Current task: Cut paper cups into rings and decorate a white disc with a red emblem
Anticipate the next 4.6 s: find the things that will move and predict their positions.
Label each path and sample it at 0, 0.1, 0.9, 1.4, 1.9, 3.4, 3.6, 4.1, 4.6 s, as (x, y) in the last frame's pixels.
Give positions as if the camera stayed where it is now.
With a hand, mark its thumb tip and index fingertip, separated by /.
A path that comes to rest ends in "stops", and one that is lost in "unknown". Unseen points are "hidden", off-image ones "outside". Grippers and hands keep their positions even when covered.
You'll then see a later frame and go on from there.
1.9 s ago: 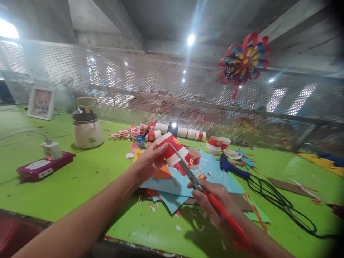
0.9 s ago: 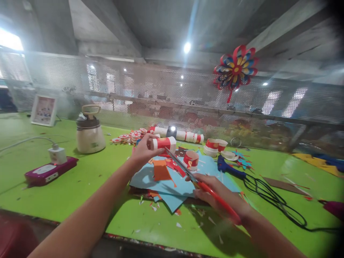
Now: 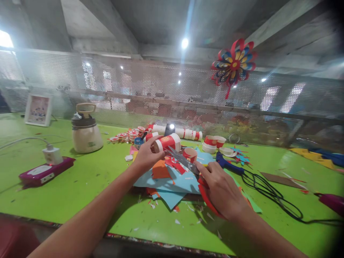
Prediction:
red-handled scissors: (197, 174) (198, 175) (199, 175) (200, 176) (200, 178) (199, 181) stops

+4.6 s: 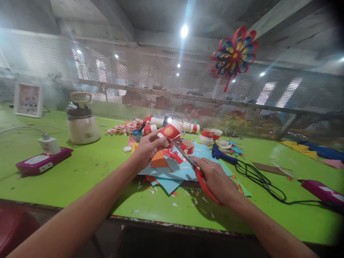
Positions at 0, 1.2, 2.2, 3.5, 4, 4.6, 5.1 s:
left hand: (168, 138)/(169, 126) (168, 137)/(171, 133) (167, 137)/(169, 133) (169, 138)/(169, 128) (168, 138)/(171, 134) (167, 139)/(167, 131) (169, 141)/(168, 130)
right hand: (199, 169)/(189, 159) (196, 169)/(186, 160) (193, 169)/(185, 162) (193, 169)/(188, 169) (193, 169)/(187, 168) (193, 169)/(186, 167) (193, 169)/(188, 171)

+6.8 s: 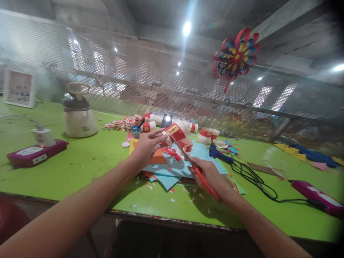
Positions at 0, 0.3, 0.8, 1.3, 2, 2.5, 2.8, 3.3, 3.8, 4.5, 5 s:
right hand: (192, 167)/(185, 165) (191, 167)/(185, 166) (193, 168)/(184, 163) (192, 167)/(184, 165) (192, 167)/(186, 169) (191, 168)/(183, 166) (193, 168)/(185, 169) (191, 167)/(181, 159) (191, 167)/(183, 165) stops

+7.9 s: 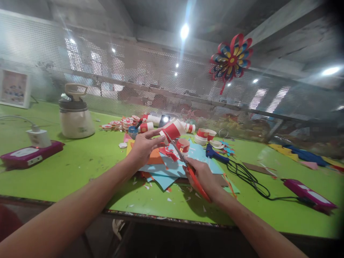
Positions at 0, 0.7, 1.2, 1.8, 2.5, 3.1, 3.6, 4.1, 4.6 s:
red and white paper cup: (173, 131) (173, 131) (172, 130) (170, 128) (171, 130) (171, 142) stops
left hand: (167, 137)/(167, 129) (165, 135)/(165, 129) (165, 136)/(164, 132) (164, 137)/(163, 132) (167, 140)/(166, 133) (160, 134)/(158, 129) (163, 134)/(163, 126) (165, 133)/(164, 125) (166, 134)/(164, 129)
right hand: (187, 167)/(180, 166) (186, 167)/(179, 164) (186, 166)/(179, 159) (186, 168)/(178, 162) (189, 167)/(181, 166) (191, 162)/(184, 158) (185, 165)/(182, 163) (180, 171)/(183, 169) (179, 170)/(177, 164)

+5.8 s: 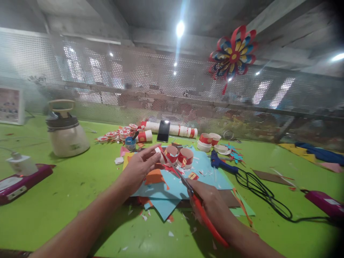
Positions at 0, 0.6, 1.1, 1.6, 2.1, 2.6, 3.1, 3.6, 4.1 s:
right hand: (192, 195)/(181, 191) (191, 194)/(185, 200) (193, 198)/(189, 201) (191, 194)/(189, 199) (196, 193)/(186, 190) (192, 193)/(184, 189) (188, 194)/(181, 193) (191, 198)/(184, 199) (191, 200)/(185, 199)

